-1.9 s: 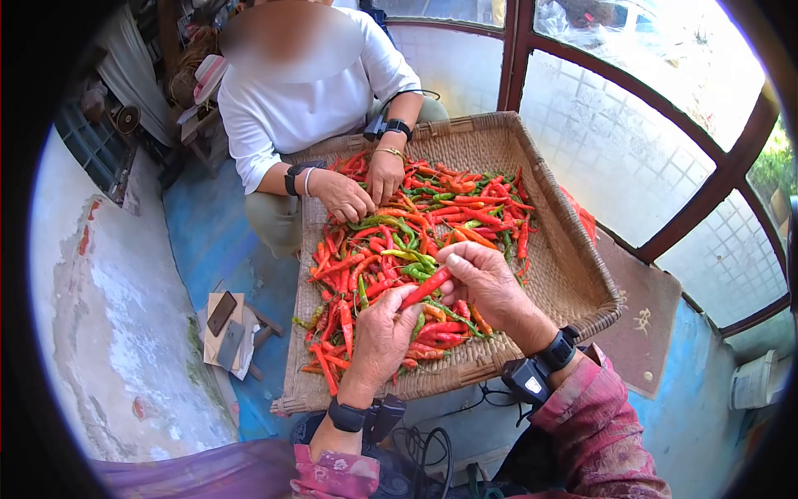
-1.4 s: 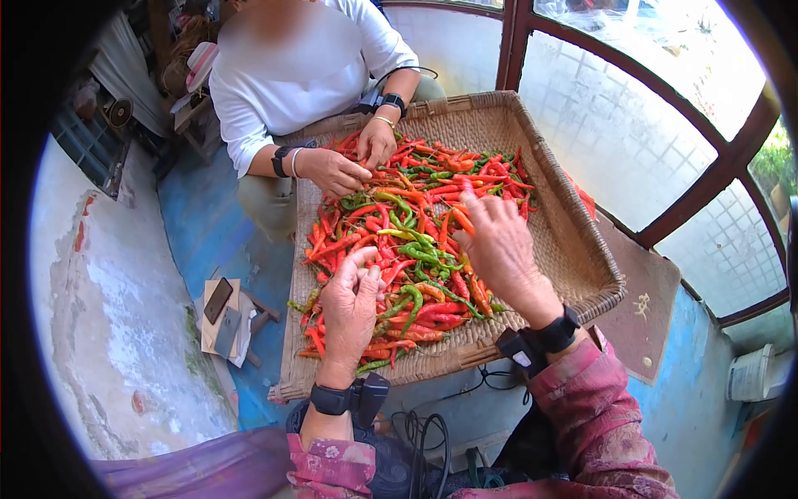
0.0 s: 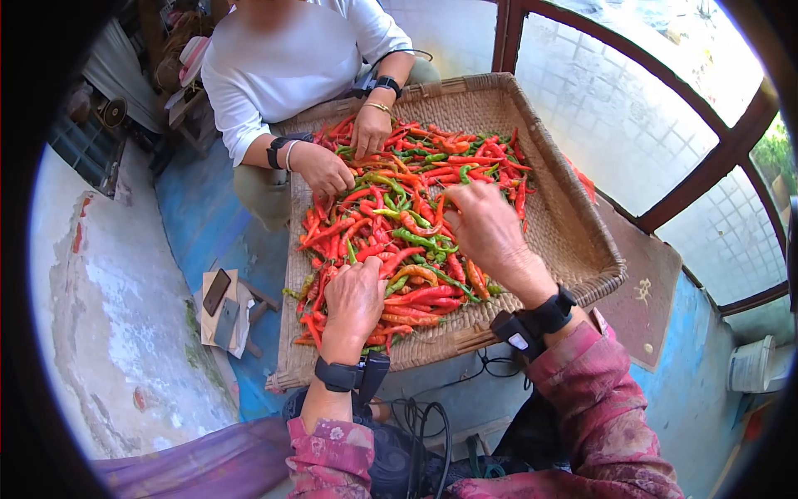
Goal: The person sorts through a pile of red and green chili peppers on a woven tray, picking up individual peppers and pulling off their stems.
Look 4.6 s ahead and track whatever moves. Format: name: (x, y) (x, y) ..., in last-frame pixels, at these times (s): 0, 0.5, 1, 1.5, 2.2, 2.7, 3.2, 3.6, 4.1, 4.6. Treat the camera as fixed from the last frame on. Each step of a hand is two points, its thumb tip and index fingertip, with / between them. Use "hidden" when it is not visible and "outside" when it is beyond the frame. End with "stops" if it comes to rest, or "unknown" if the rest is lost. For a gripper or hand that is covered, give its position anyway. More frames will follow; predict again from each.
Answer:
orange-green chili pepper: (418, 272) (418, 272) (419, 272) (398, 240) hidden hidden hidden hidden hidden hidden
long light green chili pepper: (352, 253) (352, 253) (352, 253) hidden hidden (354, 259) (395, 234) (400, 229) (497, 179) (497, 179)
green and red chili pepper: hidden hidden hidden hidden hidden hidden (407, 315) (407, 315) (406, 299) (373, 264)
left hand: (382, 284)/(374, 269) (368, 252)/(368, 251) (400, 291)/(396, 272) (375, 256)/(374, 248) (359, 254)/(362, 256) (369, 290)/(353, 275) (389, 278)/(379, 268) (385, 277)/(383, 278) (408, 314)/(398, 293) (334, 254)/(334, 255)
right hand: (455, 216)/(452, 185) (397, 263)/(412, 262) (439, 235)/(438, 225) (417, 244)/(430, 250) (394, 279)/(402, 269) (461, 183)/(474, 158) (385, 265)/(393, 266) (389, 256)/(392, 268) (412, 251)/(405, 241) (395, 270)/(402, 269)

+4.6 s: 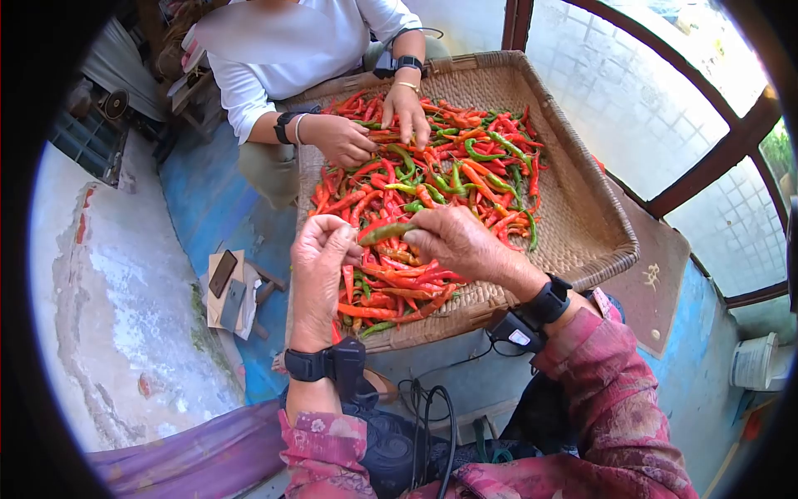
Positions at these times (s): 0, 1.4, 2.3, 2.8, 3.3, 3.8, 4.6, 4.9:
red chili pepper: hidden hidden (403, 242) (503, 118) hidden hidden hidden hidden
red chili pepper: hidden hidden hidden (380, 253) (422, 260) (504, 164) hidden hidden
left hand: (345, 225)/(345, 226) (375, 235)/(372, 224) (402, 254)/(398, 240) (391, 250)/(386, 241) (415, 262)/(419, 256) (359, 240)/(352, 222) (402, 248)/(397, 241) (399, 248)/(400, 251)
right hand: (409, 241)/(416, 240) (517, 136)/(500, 149) (414, 242)/(424, 242) (497, 151)/(504, 137) (440, 268)/(446, 260) (507, 169)/(512, 151) (410, 243)/(408, 235) (401, 251)/(403, 250)

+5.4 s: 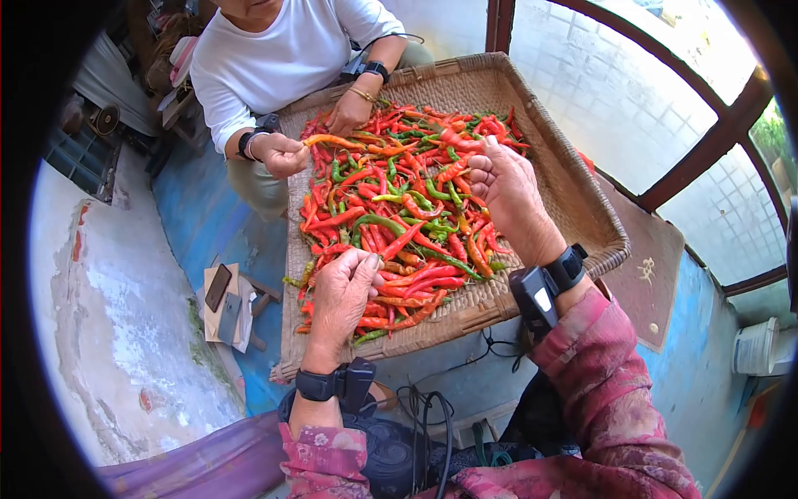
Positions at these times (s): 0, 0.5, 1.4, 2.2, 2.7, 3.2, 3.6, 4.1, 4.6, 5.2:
long red chili pepper: hidden (390, 210) (428, 177) (469, 169) (469, 169) (469, 169) (469, 169) (469, 169) hidden hidden
curved green chili pepper: (380, 222) (380, 222) (380, 222) (384, 205) hidden hidden hidden hidden hidden hidden
thick olive green chili pepper: hidden hidden hidden hidden (416, 225) (474, 196) stops
left hand: (376, 257)/(379, 267) (430, 284)/(428, 288) (356, 229)/(363, 230) (338, 231)/(344, 232) (391, 241)/(386, 230) (398, 283)/(391, 277) (369, 255)/(366, 255) (382, 258)/(376, 257) (424, 277)/(415, 269) (370, 233)/(367, 223)
right hand: (479, 140)/(474, 154) (400, 238)/(403, 244) (441, 205)/(446, 205) (389, 223)/(398, 210) (447, 229)/(452, 225) (434, 252)/(430, 236) (393, 261)/(395, 250) (414, 247)/(421, 241) (445, 220)/(450, 216) (397, 271)/(403, 264)

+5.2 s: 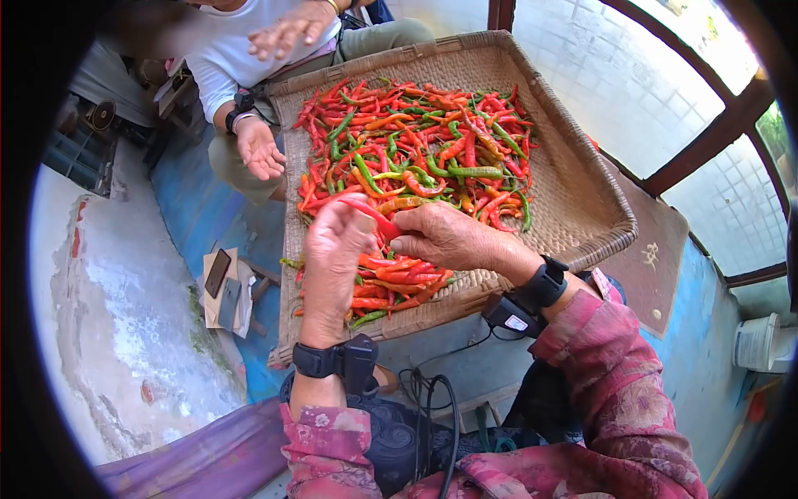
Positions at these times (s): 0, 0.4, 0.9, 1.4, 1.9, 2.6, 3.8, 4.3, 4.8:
long green chili pepper: hidden hidden (449, 239) (418, 225) (407, 239) (474, 127) hidden hidden hidden
red chili pepper: hidden hidden hidden hidden hidden hidden hidden (379, 227) (497, 133)
left hand: (368, 209)/(366, 199) (351, 206)/(357, 211) (425, 264)/(412, 252) (374, 260)/(365, 256) (393, 220)/(395, 214) (368, 245)/(361, 224) (373, 262)/(366, 252) (388, 227)/(378, 220) (421, 247)/(409, 233)
right hand: (398, 249)/(404, 242) (389, 245)/(409, 243) (468, 186)/(476, 180) (441, 234)/(447, 232) (399, 242)/(409, 252) (506, 138)/(511, 140) (487, 145)/(495, 134) (399, 234)/(417, 234) (498, 141)/(508, 131)

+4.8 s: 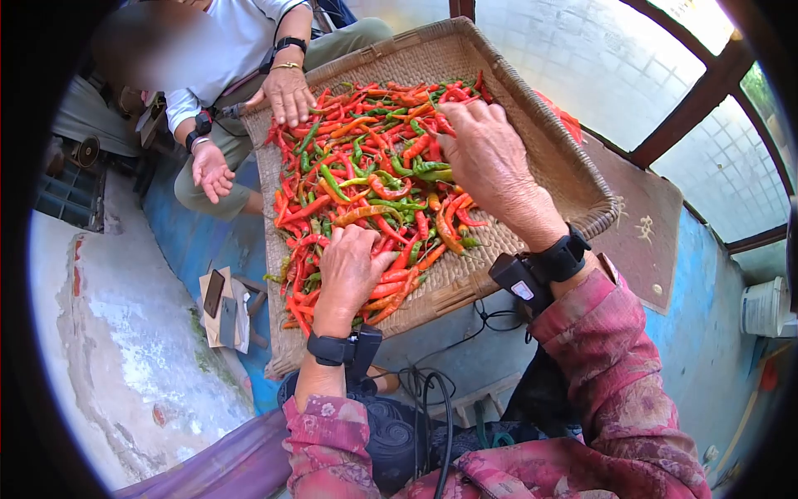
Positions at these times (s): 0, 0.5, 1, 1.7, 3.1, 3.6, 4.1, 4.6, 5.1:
long orange-red chili pepper: hidden (337, 222) (316, 214) (365, 203) hidden hidden hidden hidden hidden
red chili pepper: hidden hidden hidden hidden hidden (352, 225) (382, 162) hidden hidden
wrinkled yellow-orange chili pepper: (363, 213) (363, 213) (363, 213) (363, 213) (363, 213) (363, 213) (363, 213) (366, 215) (337, 214)
left hand: (388, 251)/(376, 238) (339, 240)/(326, 242) (326, 230)/(323, 217) (318, 211)/(321, 204) (378, 252)/(355, 247) (356, 237)/(346, 236) (337, 229)/(327, 220) (355, 233)/(350, 228) (324, 230)/(317, 224)
right hand: (447, 135)/(457, 122) (416, 185)/(419, 174) (355, 236)/(348, 215) (423, 209)/(425, 206) (425, 169)/(427, 150) (390, 217)/(383, 199) (417, 172)/(417, 164) (399, 216)/(400, 206) (388, 204)/(394, 203)

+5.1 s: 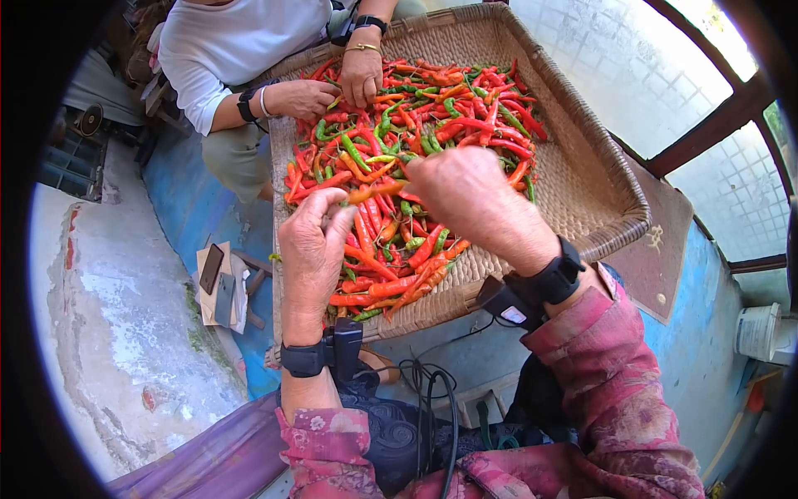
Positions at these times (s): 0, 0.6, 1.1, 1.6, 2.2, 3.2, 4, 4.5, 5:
curved yellow-orange chili pepper: hidden (375, 208) (386, 179) (372, 212) (396, 208) hidden hidden hidden hidden
plump orange-red chili pepper: hidden hidden hidden (329, 199) (355, 221) hidden hidden hidden hidden
red chili pepper: hidden hidden hidden hidden hidden hidden (357, 222) (422, 122) (461, 130)
slender red chili pepper: hidden hidden hidden hidden hidden hidden (375, 246) (363, 231) (374, 217)
left hand: (350, 208)/(342, 201) (362, 218)/(355, 213) (391, 231)/(375, 219) (324, 192)/(332, 185) (391, 199)/(394, 191) (359, 252)/(374, 224) (336, 197)/(338, 190) (317, 205)/(319, 191) (327, 189)/(334, 179)
right hand: (425, 186)/(431, 186) (434, 186)/(445, 175) (366, 193)/(370, 211) (361, 233)/(380, 254) (388, 224)/(404, 238) (480, 102)/(458, 118) (373, 228)/(380, 234) (436, 148)/(442, 132) (393, 231)/(414, 229)

